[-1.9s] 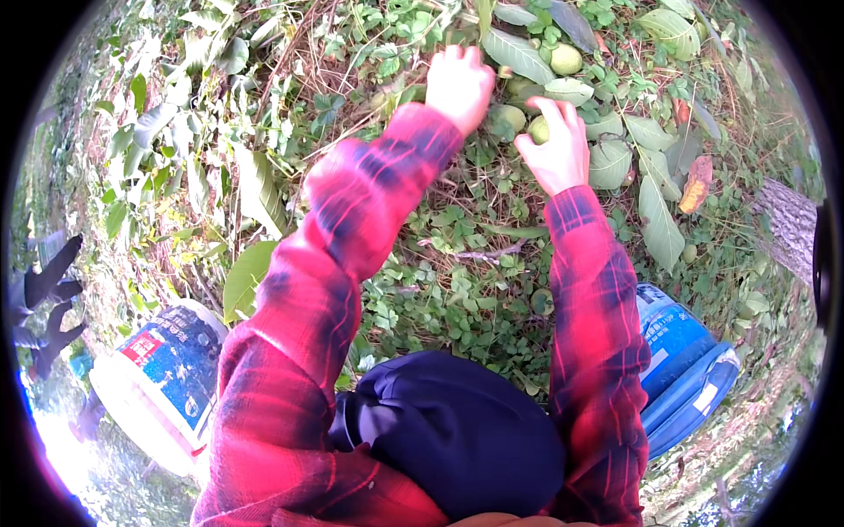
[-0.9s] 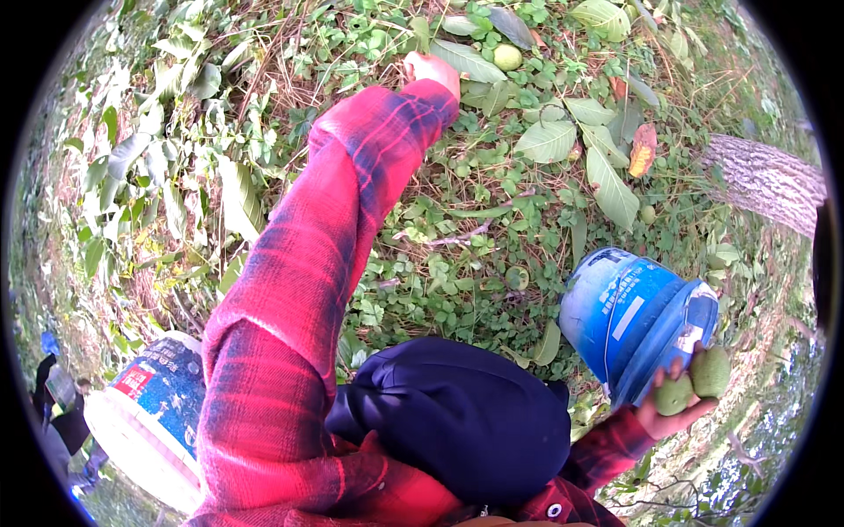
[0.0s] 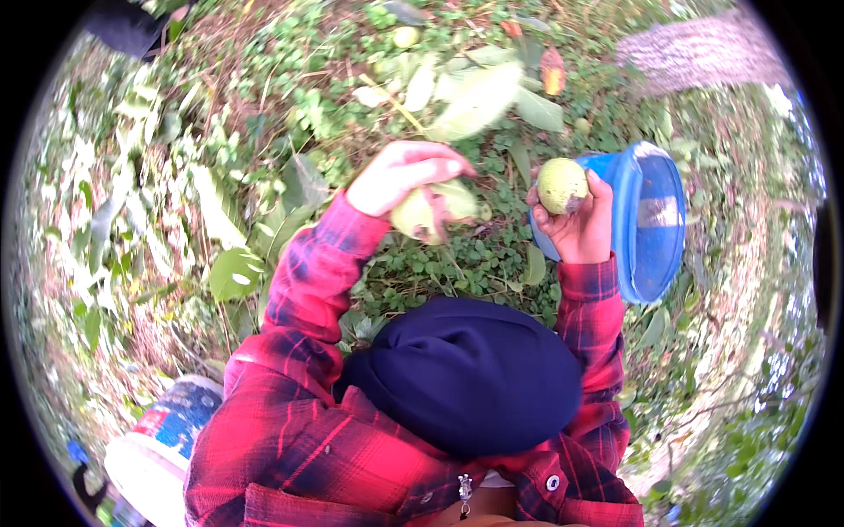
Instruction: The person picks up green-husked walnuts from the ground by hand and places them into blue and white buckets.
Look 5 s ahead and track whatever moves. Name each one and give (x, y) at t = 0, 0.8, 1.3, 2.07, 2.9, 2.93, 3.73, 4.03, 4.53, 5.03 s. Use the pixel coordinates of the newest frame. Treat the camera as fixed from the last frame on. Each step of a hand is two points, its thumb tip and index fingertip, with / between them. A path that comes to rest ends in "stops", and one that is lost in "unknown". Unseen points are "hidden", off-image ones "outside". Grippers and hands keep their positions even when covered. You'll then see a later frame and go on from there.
white bucket with blue and red label: (161, 445) (161, 445) (161, 445) (184, 474) (392, 331) (427, 330) stops
blemished green walnut: (425, 213) (601, 262) (117, 492) hidden hidden hidden hidden hidden hidden hidden
leafy walnut twig: (455, 95) (445, 128) (445, 128) (445, 128) (445, 128) (445, 128) (445, 128) (445, 128) (445, 128) hidden
green walnut: (477, 215) (477, 215) (477, 215) (477, 215) (477, 215) (477, 215) (473, 212) (396, 309) hidden hidden
green walnut: hidden hidden hidden hidden (671, 304) (671, 304) (672, 299) (638, 233) hidden hidden
left hand: (454, 169)/(463, 171) (604, 275)/(610, 251) (116, 471)/(105, 491) (168, 434)/(168, 452) (344, 268)/(288, 221) (408, 246)/(388, 182) (475, 216)/(468, 194) (473, 315)/(404, 287) (679, 292)/(691, 288) (567, 367)/(570, 368)
right hand: (583, 174)/(536, 172) (670, 295)/(678, 282) (679, 188)/(679, 170) (695, 187)/(694, 172) (686, 305)/(688, 294) (677, 313)/(678, 303) (680, 295)/(675, 288) (666, 255)/(676, 233) (583, 363)/(588, 356) (553, 382)/(566, 376)

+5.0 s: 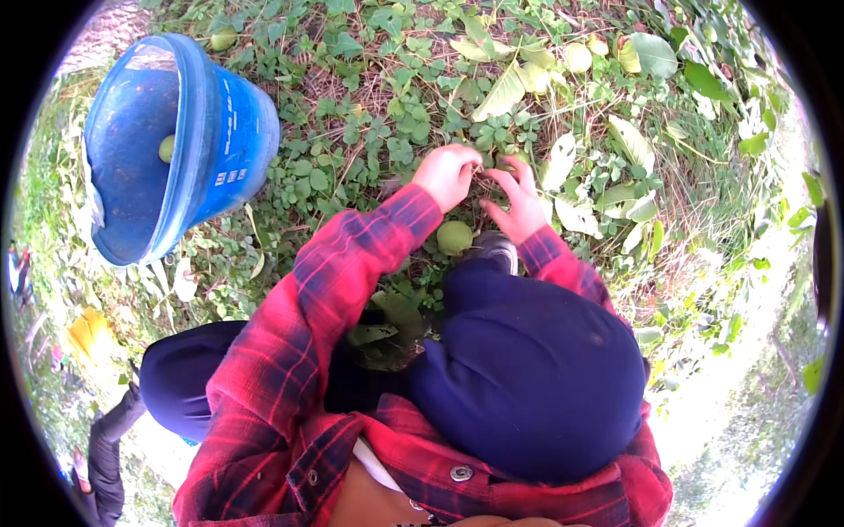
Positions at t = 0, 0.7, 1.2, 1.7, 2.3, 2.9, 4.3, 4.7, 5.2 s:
green walnut: (455, 237) (423, 203) (145, 160) hidden hidden hidden hidden hidden hidden
green walnut: (514, 163) (507, 74) hidden hidden hidden hidden hidden hidden hidden
green walnut: (534, 78) hidden hidden (502, 120) (66, 241) hidden hidden hidden hidden
green walnut: (576, 57) (576, 57) (576, 57) (576, 57) (620, 3) hidden hidden hidden hidden
blemished green walnut: (628, 53) (628, 53) (628, 53) (628, 53) (609, 43) (591, 35) (389, 204) (404, 206) (444, 223)
left hand: (470, 165)/(480, 158) (432, 213)/(430, 166) (148, 199)/(102, 196) (508, 68)/(526, 84) unknown
right hand: (492, 194)/(495, 168) (532, 39)/(484, 28) (494, 50)/(503, 32) (540, 93)/(536, 65) outside (579, 25)/(589, 11) (466, 49)/(501, 6) (578, 274)/(582, 248) (512, 229)/(544, 197)

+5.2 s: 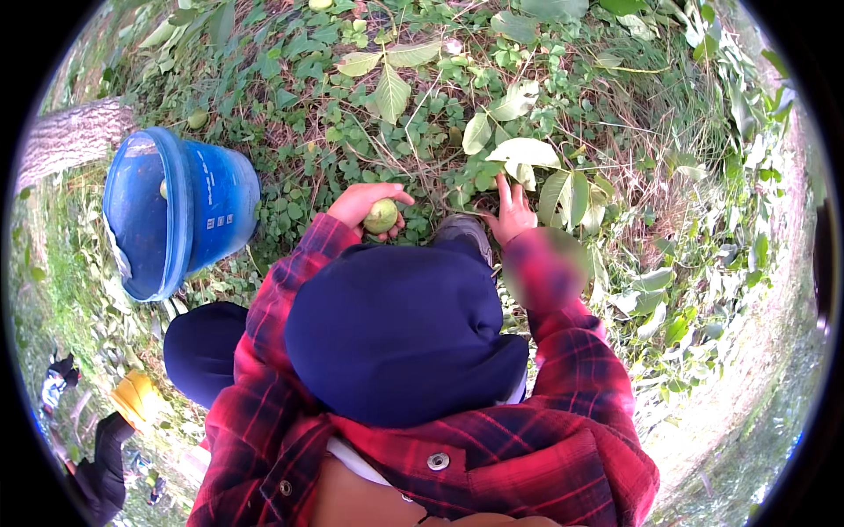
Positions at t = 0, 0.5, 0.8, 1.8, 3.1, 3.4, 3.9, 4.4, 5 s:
blue bucket: (178, 211) (178, 211) (178, 211) (178, 211) (178, 211) (164, 208) (117, 306) (139, 232) (138, 238)
blemished green walnut: (381, 215) (370, 205) (371, 206) (318, 168) outside hidden hidden hidden hidden
two green walnuts: (504, 215) (504, 215) (507, 210) (514, 202) hidden hidden hidden hidden hidden
dark-husked walnut: hidden hidden hidden hidden hidden (162, 313) (162, 313) (161, 399) (190, 516)
left hand: (395, 184)/(405, 202) (392, 173)/(396, 194) (389, 173)/(397, 192) (333, 118)/(355, 139) outside (157, 377)/(159, 362) (130, 294)/(141, 289) (181, 269)/(168, 269) (187, 508)/(157, 501)
right hand: (478, 212)/(498, 172) (499, 166)/(509, 146) (457, 190)/(464, 150) (522, 185)/(526, 161) (235, 59)/(259, 46) (203, 121)/(224, 110) (154, 186)/(164, 162) (155, 142)/(176, 120) (146, 154)/(168, 129)

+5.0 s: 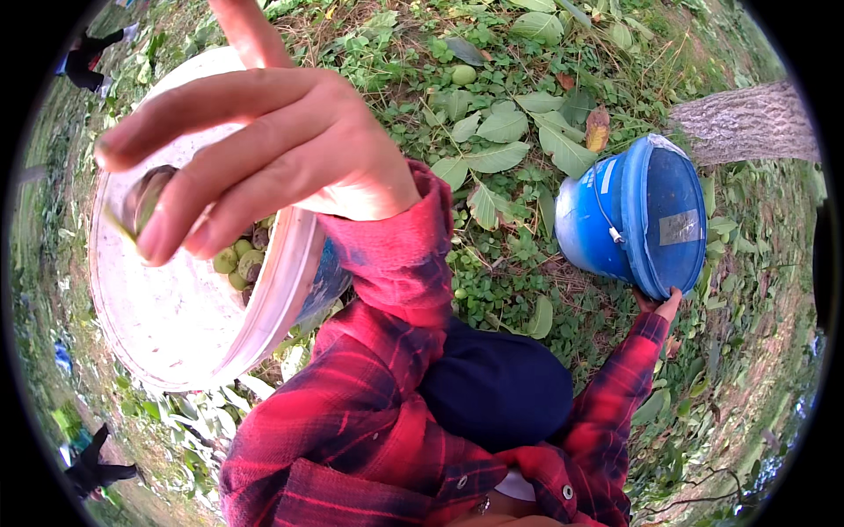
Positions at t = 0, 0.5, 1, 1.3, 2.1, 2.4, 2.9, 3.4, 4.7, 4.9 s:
blue bucket: (636, 217) (632, 223) (637, 234) (636, 234) (638, 246) (636, 227) (632, 215) (633, 211) (638, 221) (638, 221)
green walnut: (463, 75) (463, 75) (463, 75) (463, 75) (668, 129) hidden hidden hidden hidden hidden
green walnut: hidden hidden (434, 110) (434, 110) (434, 110) (435, 102) (437, 86) hidden hidden hidden
left hand: (175, 150)/outside (449, 89)/(444, 81) (427, 90)/(420, 83) (450, 106)/(445, 93) (658, 151)/(663, 102) (462, 115)/(454, 107) (455, 95)/(439, 81) (89, 244)/(40, 270) (372, 134)/(362, 119) (387, 135)/(373, 117)
right hand: (675, 285)/(667, 283) (675, 297)/(669, 295) (679, 307)/(675, 306) (680, 309)/(677, 308) (680, 304)/(675, 303) (678, 296)/(669, 292) (678, 286)/(671, 282) (679, 281)/(665, 281) (530, 296)/(532, 283) (539, 296)/(542, 282)

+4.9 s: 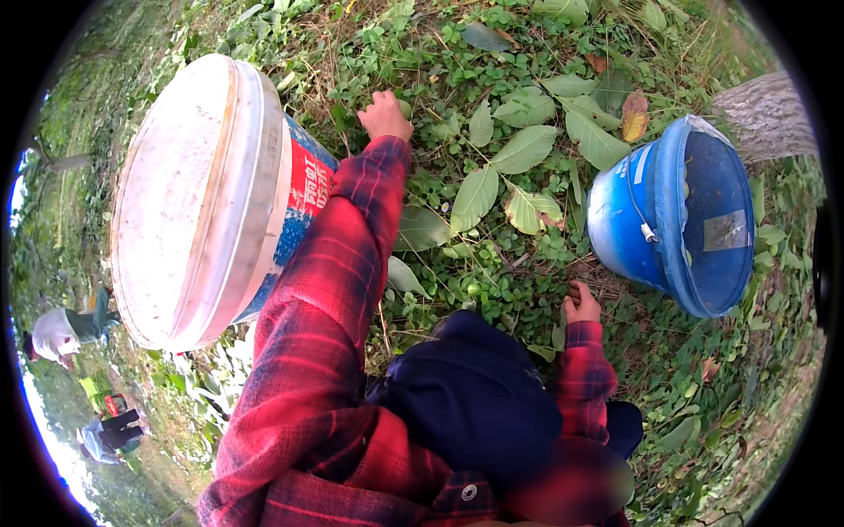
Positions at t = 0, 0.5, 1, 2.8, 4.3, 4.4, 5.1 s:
blue bucket: (675, 215) (675, 215) (671, 211) (628, 186) (685, 223) stops
green walnut: (401, 109) (422, 119) hidden hidden hidden hidden hidden
green walnut with stem: hidden hidden hidden (713, 324) (721, 167) (718, 177) (674, 172)
half-blackened walnut: hidden hidden hidden hidden (752, 251) (748, 260) (667, 339)
left hand: (404, 120)/(389, 102) (440, 117)/(427, 99) (702, 204)/(699, 194) (621, 146)/(624, 138) (685, 278)/(687, 267) (686, 282)/(688, 272) (682, 337)/(680, 316)
right hand: (567, 297)/(572, 282) (579, 307)/(589, 287) (546, 345)/(557, 335) (720, 324)/(728, 326) (784, 219)/(774, 196) (780, 217)/(772, 199) (764, 255)/(760, 233)

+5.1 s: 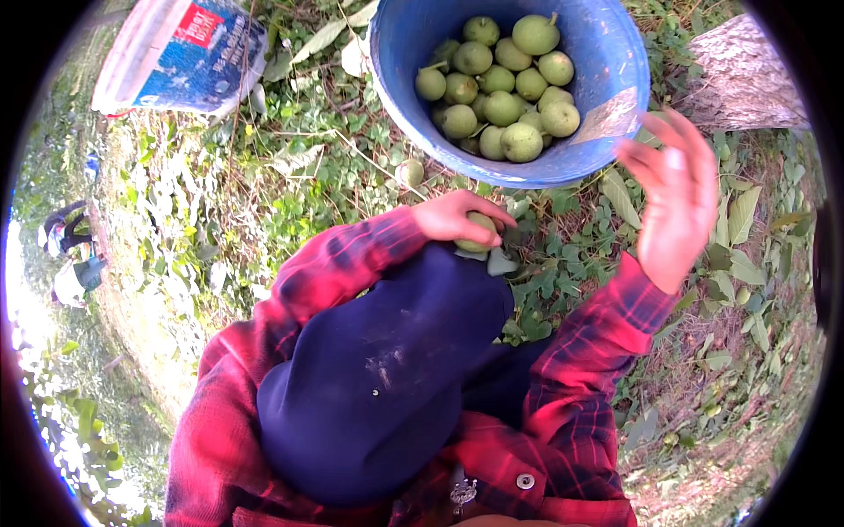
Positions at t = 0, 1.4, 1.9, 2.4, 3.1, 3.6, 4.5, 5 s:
white bucket with blue and red label: (178, 53) (178, 53) (178, 53) (178, 53) (178, 53) (178, 53) (178, 53) (209, 33)
half-blackened walnut: (476, 231) (331, 120) (308, 124) (335, 115) (125, 62) hidden hidden hidden
green walnut: hidden (542, 369) (629, 426) (522, 242) outside hidden hidden hidden
left hand: (499, 239)/(517, 220) (353, 126)/(355, 100) (298, 96)/(317, 109) (330, 89)/(342, 104) (107, 72)/(131, 40) (191, 121)/(183, 112) (160, 121)/(162, 121) (110, 77)/(116, 76)
right hand: (661, 147)/(659, 113) (534, 376)/(556, 373) (659, 415)/(655, 403) (484, 84)/(490, 73) unknown

